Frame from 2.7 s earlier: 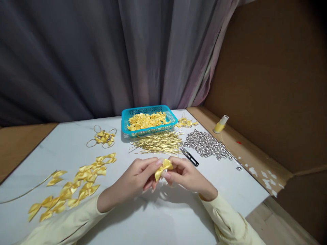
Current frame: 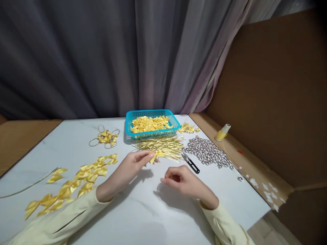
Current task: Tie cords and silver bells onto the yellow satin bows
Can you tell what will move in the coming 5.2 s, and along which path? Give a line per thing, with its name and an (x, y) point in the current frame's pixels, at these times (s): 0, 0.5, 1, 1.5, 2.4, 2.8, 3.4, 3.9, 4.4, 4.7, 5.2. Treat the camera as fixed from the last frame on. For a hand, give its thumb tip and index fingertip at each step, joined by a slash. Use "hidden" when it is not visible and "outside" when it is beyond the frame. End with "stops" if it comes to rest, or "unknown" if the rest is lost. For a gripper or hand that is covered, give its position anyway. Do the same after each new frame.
yellow satin bow with silver bell: (156, 156) (145, 172) (145, 174) (140, 175) stops
short gold cord: hidden hidden hidden hidden (135, 162) (135, 163) (138, 163) (146, 185) (150, 191) (150, 191) (148, 194)
left hand: (155, 154)/(157, 161) (146, 170)/(146, 180) (144, 172)/(148, 173) (142, 166)/(145, 179) (135, 163)/(139, 160) (133, 164)/(135, 159) (135, 163)/(133, 164) (144, 186)/(142, 192) (148, 193)/(149, 197) (148, 194)/(148, 198) (147, 198)/(146, 203)
right hand: (163, 182)/(169, 187) (173, 157)/(170, 159) (166, 159)/(160, 159) (149, 167)/(145, 171) (140, 170)/(142, 172) (140, 168)/(143, 170) (144, 166)/(147, 169) (151, 189)/(155, 188) (153, 197)/(155, 195) (152, 196)/(155, 194) (150, 199)/(153, 196)

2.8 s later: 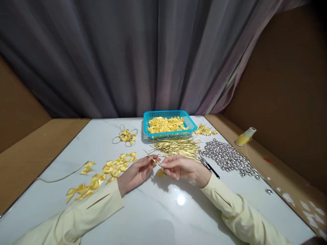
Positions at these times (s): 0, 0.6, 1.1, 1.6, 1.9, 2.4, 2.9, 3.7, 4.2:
short gold cord: (155, 161) (158, 161) (167, 183) (170, 189) (170, 189) (169, 192) (169, 192) (168, 194) (168, 195)
left hand: (152, 161)/(155, 157) (155, 160)/(153, 161) (165, 184)/(163, 190) (168, 191)/(169, 195) (169, 192)/(168, 195) (168, 196)/(167, 201) (166, 195)/(170, 197) (166, 195)/(168, 201) (166, 201)/(169, 202)
right hand: (162, 166)/(164, 168) (165, 164)/(167, 167) (173, 188)/(176, 187) (174, 196)/(176, 194) (173, 195)/(175, 193) (171, 197)/(173, 195) (173, 197)/(175, 194) (173, 200)/(175, 200) (174, 201)/(175, 201)

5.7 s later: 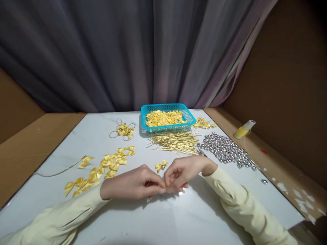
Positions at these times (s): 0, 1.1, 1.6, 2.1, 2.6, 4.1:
short gold cord: (167, 189) (166, 190) (165, 181) (160, 171) (161, 173) (169, 195)
left hand: (163, 191)/(163, 200) (163, 192)/(157, 207) (165, 184)/(164, 195) (159, 167)/(155, 176) (160, 165)/(156, 175) (164, 192)/(165, 196)
right hand: (172, 193)/(172, 192) (171, 193)/(171, 195) (170, 179)/(166, 178) (163, 168)/(159, 168) (167, 164)/(162, 168) (168, 188)/(165, 190)

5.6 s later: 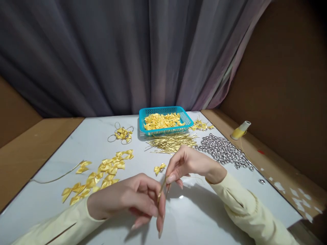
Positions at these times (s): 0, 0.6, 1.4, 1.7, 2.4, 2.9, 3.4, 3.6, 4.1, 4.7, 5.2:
short gold cord: (163, 190) (169, 205) (168, 195) (167, 194) (163, 173) (160, 169) (156, 159) stops
left hand: (159, 213)/(162, 218) (167, 205)/(167, 212) (169, 196)/(166, 207) (168, 195)/(167, 206) (164, 174)/(165, 178) (155, 160)/(164, 172) (154, 158)/(160, 174) (158, 163)/(158, 158) (152, 163)/(156, 160) (148, 168)/(159, 166) (148, 170)/(158, 167)
right hand: (167, 183)/(166, 184) (178, 208)/(175, 210) (173, 198)/(167, 199) (172, 196)/(168, 197) (167, 173)/(166, 180) (168, 158)/(162, 162) (166, 162)/(159, 162) (168, 162)/(160, 160) (168, 167)/(158, 160) (168, 170)/(162, 169) (165, 167)/(160, 168)

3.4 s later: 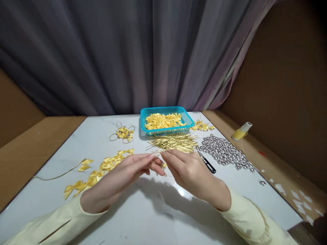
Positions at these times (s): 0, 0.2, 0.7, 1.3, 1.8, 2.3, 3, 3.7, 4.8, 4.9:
short gold cord: (158, 157) (157, 157) (157, 159) (159, 160) (158, 159) (157, 159) (157, 161) (157, 162) (174, 171) (176, 172)
left hand: (156, 156)/(162, 173) (160, 161)/(160, 157) (154, 162)/(158, 158) (150, 167)/(161, 164) (150, 168)/(161, 165) (151, 168)/(160, 168) (151, 168)/(157, 170) (153, 167)/(158, 169) (164, 167)/(162, 170) (166, 165)/(165, 167)
right hand: (168, 160)/(162, 161) (170, 161)/(162, 158) (170, 166)/(161, 158) (170, 169)/(164, 168) (167, 165)/(162, 167) (165, 163)/(161, 165) (166, 165)/(165, 169) (165, 165)/(160, 167) unknown

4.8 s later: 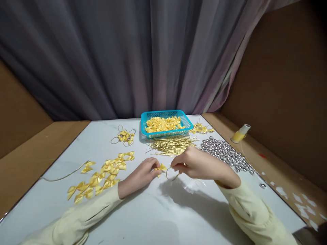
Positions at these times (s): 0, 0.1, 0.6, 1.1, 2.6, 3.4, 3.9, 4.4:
yellow satin bow with silver bell: (161, 169) (163, 166) (173, 157) (175, 156) (178, 148) (179, 149) (179, 155) (178, 161)
short gold cord: (170, 173) (172, 174) (177, 168) (177, 168) (182, 158) (181, 155) (183, 162) (181, 167)
left hand: (162, 169)/(160, 172) (164, 167)/(162, 169) (172, 160)/(172, 164) (170, 160)/(172, 167) (175, 152)/(176, 154) (174, 154)/(175, 155) (176, 157)/(176, 161) (176, 160)/(176, 164)

